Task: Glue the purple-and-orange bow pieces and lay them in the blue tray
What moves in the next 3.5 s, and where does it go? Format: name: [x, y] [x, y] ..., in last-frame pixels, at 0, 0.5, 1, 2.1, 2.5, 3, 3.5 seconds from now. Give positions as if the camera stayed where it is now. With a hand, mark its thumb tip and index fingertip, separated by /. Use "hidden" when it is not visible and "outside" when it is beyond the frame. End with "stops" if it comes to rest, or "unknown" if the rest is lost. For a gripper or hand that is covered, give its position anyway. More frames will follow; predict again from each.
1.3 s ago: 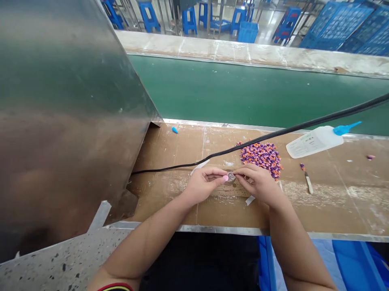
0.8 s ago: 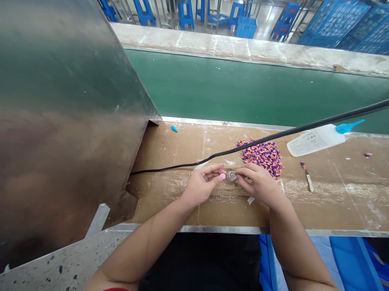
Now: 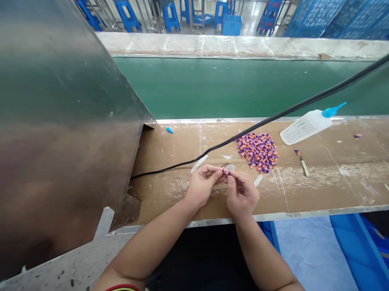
left hand: [227, 171]/[221, 171] [224, 171]/[221, 172] [225, 173]/[223, 173] [223, 180]/[231, 166] [225, 182]/[231, 168] [224, 184]/[232, 169] [219, 178]/[228, 164]
right hand: [228, 178]/[226, 172] [227, 177]/[227, 173] [226, 177]/[225, 174] [231, 177]/[230, 174] [230, 176]/[231, 172] [230, 176]/[230, 174] [249, 198]/[246, 205]

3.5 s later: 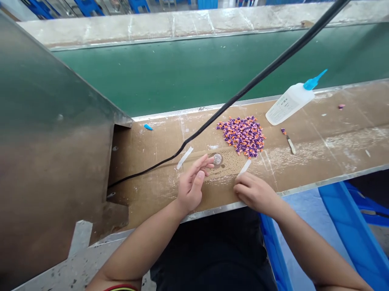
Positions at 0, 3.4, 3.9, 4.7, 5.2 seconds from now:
pink plastic piece: hidden [166, 221] [204, 186] [205, 184] [208, 183]
purple-and-orange bow piece: hidden [224, 148] [217, 152] [214, 184] [213, 186]
left hand: [201, 172]/[207, 156] [170, 214]/[172, 212] [203, 185]/[207, 178] [207, 186]/[208, 181] [209, 186]/[210, 182]
right hand: [237, 186]/[235, 193] [223, 146]/[221, 144] [218, 154]/[214, 152] [215, 186]/[215, 189] [215, 189]/[212, 187]

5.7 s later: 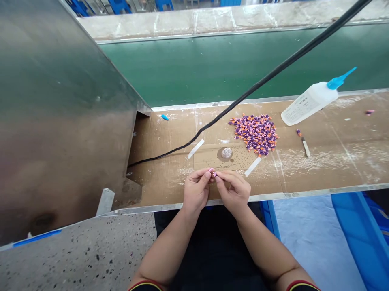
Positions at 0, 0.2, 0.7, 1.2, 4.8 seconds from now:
right hand: [218, 176]/[214, 175] [218, 176]/[213, 173] [217, 177]/[212, 173] [221, 176]/[215, 171] [234, 135]/[232, 138]

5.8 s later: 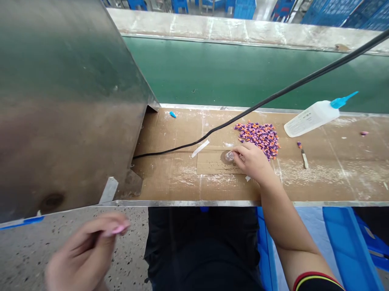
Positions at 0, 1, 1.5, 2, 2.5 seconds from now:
pink plastic piece: [120, 230] [224, 170] [221, 171] stops
purple-and-orange bow piece: [232, 153] [231, 170] [225, 172] [223, 173] [222, 173]
left hand: [121, 224]/[120, 233] [225, 170]/[223, 169] [219, 170]/[219, 170] [219, 170]/[219, 170] [220, 173]/[220, 172]
right hand: [234, 152]/[231, 155] [233, 172]/[229, 168] [228, 175]/[223, 172] [224, 175]/[222, 173] [224, 176]/[221, 172]

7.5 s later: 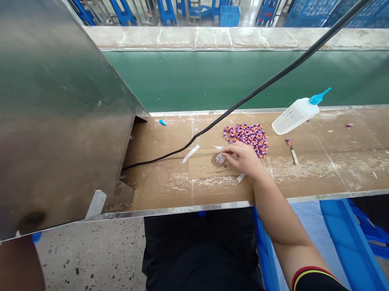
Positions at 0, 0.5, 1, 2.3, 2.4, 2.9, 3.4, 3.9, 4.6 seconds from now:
purple-and-orange bow piece: [221, 153] [220, 153] [227, 147] [218, 174] [218, 173] [215, 174] [212, 174] [213, 174] [216, 174]
right hand: [222, 154]/[220, 156] [221, 153]/[219, 154] [228, 147]/[226, 148] [222, 176]/[218, 173] [221, 175]/[217, 173] [218, 176]/[214, 173] [215, 176]/[209, 173] [215, 176]/[210, 174] [216, 177]/[215, 175]

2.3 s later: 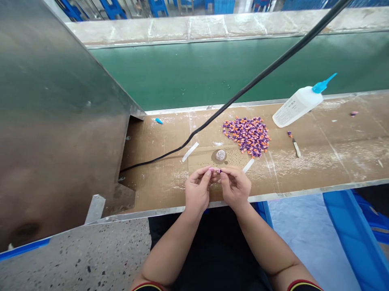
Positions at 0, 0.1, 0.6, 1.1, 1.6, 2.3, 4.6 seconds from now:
pink plastic piece: [213, 169] [213, 169] [211, 169] [210, 170] [211, 170] [214, 170] [295, 196]
purple-and-orange bow piece: [219, 171] [218, 171] [215, 172] [212, 171] [213, 171] [216, 172] [295, 197]
right hand: [222, 173]/[218, 171] [222, 173]/[218, 171] [218, 174]/[214, 171] [215, 173]/[209, 171] [215, 173]/[210, 172] [217, 175]/[215, 173] [294, 193]/[294, 199]

